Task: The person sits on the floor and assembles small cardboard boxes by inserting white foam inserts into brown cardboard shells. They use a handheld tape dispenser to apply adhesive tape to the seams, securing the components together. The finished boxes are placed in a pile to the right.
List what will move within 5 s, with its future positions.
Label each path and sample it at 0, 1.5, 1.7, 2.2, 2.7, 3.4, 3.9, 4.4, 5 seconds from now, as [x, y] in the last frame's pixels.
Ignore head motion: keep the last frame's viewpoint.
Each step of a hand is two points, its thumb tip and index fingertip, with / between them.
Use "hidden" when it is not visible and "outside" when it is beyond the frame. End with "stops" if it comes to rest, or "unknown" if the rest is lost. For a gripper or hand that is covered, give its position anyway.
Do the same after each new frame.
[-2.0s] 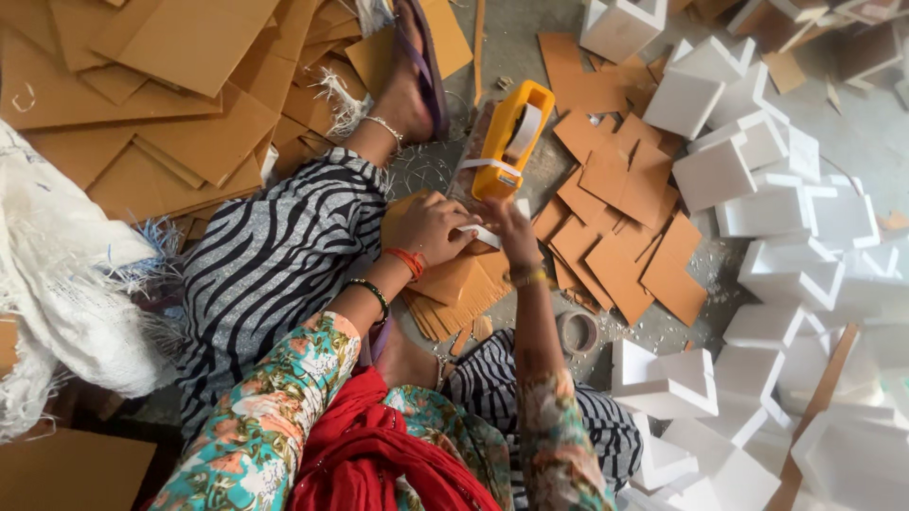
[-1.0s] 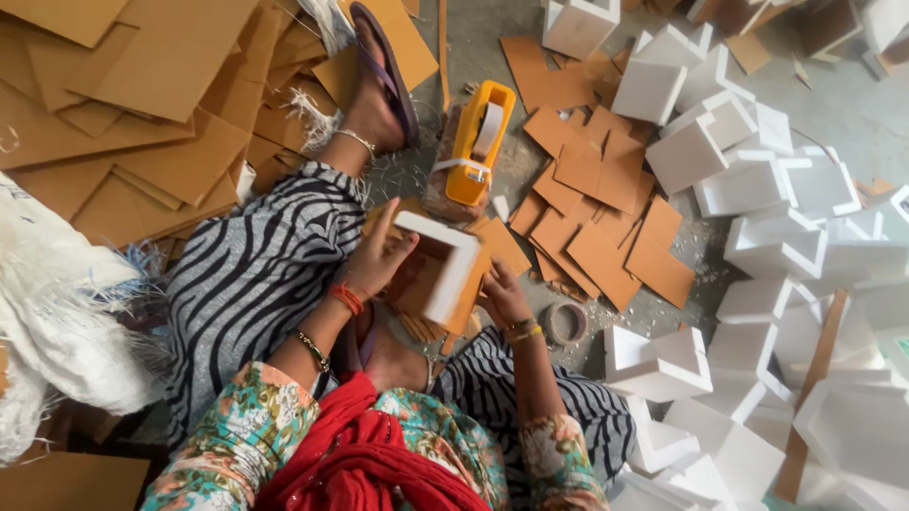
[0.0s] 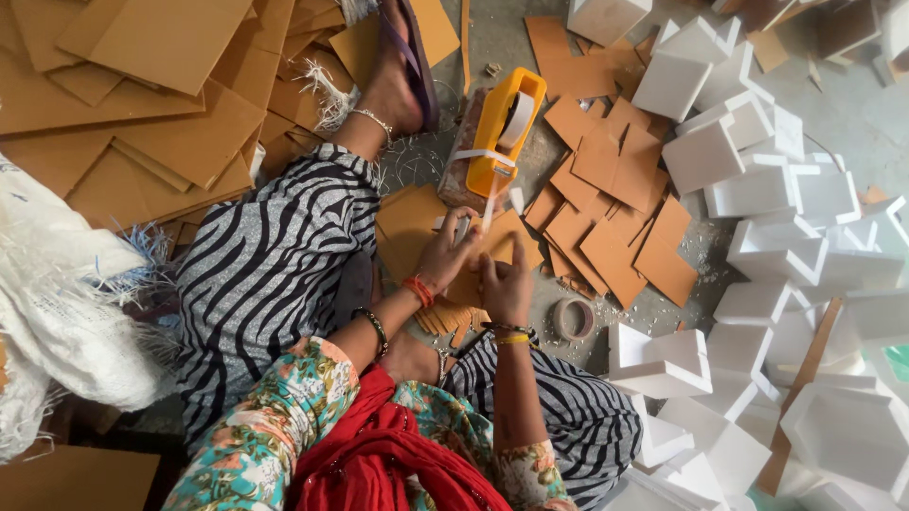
foam corner with brown cardboard cover: [476, 263] [625, 345] hidden hidden hidden hidden hidden hidden hidden
white foam corner insert: [659, 362] [659, 362] [659, 362] [676, 356] [566, 285] [447, 292] stops
tan cardboard outer sheet: hidden [477, 270] [477, 270] [477, 270] [477, 270] [425, 234] [407, 237] [508, 250] [501, 253]
L-shaped brown cardboard liner: [614, 264] [614, 264] [614, 264] [614, 264] [614, 264] [614, 264] [614, 264] [614, 264] [546, 251]
left hand: [478, 233]/[470, 216] [483, 325]/[486, 261] [469, 287]/[470, 258] [469, 291]/[474, 273] [422, 248]/[421, 242] [405, 235]/[378, 210] [373, 223]/[362, 196] [437, 279]/[439, 239] [431, 278]/[437, 241]
right hand: [483, 253]/[507, 234] [573, 321]/[570, 303] [646, 295]/[646, 276] [682, 393]/[688, 345] [585, 305]/[595, 284] [479, 295]/[476, 286] [485, 291]/[478, 286] [519, 288]/[531, 245] [520, 260]/[552, 212]

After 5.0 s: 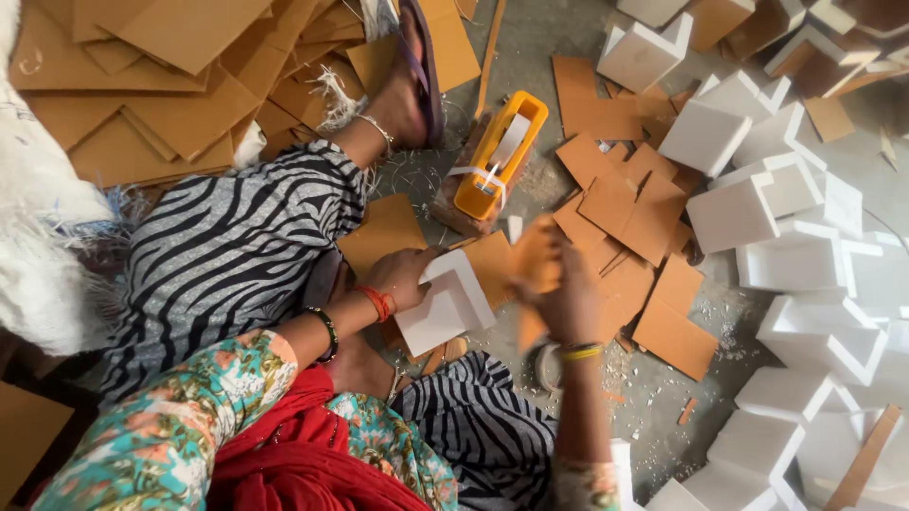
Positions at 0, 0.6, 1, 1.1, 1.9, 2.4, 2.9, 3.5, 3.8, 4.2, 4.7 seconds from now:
white foam corner insert: [443, 302] [415, 313] [458, 270] [458, 272] [441, 297] [413, 239] [406, 234] [414, 237] [431, 252] [438, 274] [433, 239]
tan cardboard outer sheet: [489, 265] [492, 265] [494, 265] [494, 266] [497, 270] [451, 252] hidden hidden hidden [457, 256] [467, 231]
L-shaped brown cardboard liner: [537, 273] [446, 272] [438, 300] [439, 302] [418, 329] [399, 283] [390, 274] [392, 276] [410, 285] [421, 302] [416, 280]
left hand: [426, 287]/[438, 252] [444, 263]/[441, 239] [450, 267]/[464, 242] [450, 267]/[465, 241] [416, 297]/[433, 250] [444, 256]/[449, 211] [440, 257]/[444, 238] [420, 251]/[449, 238] [416, 255]/[448, 243] [413, 265]/[448, 261] [438, 248]/[448, 217]
right hand: [511, 279]/[550, 235] [455, 319]/[449, 285] [423, 335]/[431, 299] [416, 334]/[430, 297] [560, 292]/[532, 284] [480, 247]/[471, 260] [516, 190]/[511, 212] [458, 261]/[474, 237] [483, 238]/[478, 239] [497, 271]/[487, 265] [460, 268]/[481, 249]

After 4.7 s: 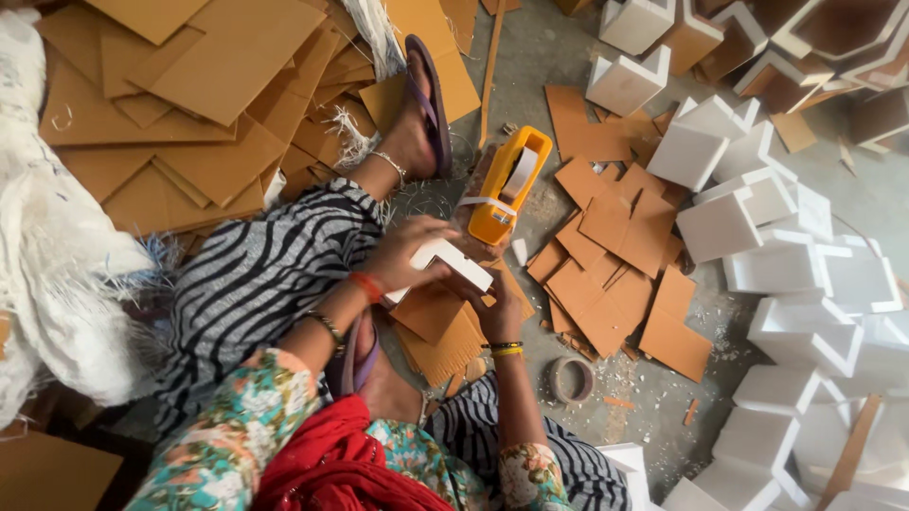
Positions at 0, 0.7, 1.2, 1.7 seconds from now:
white foam corner insert: [449, 261] [466, 260] [468, 266] [473, 264]
left hand: [443, 269]/[451, 239] [459, 266]/[469, 249] [455, 275]/[473, 254] [455, 267]/[471, 256]
right hand: [463, 287]/[482, 267] [499, 260]/[491, 273] [488, 262]/[483, 242] [479, 248]/[472, 240]

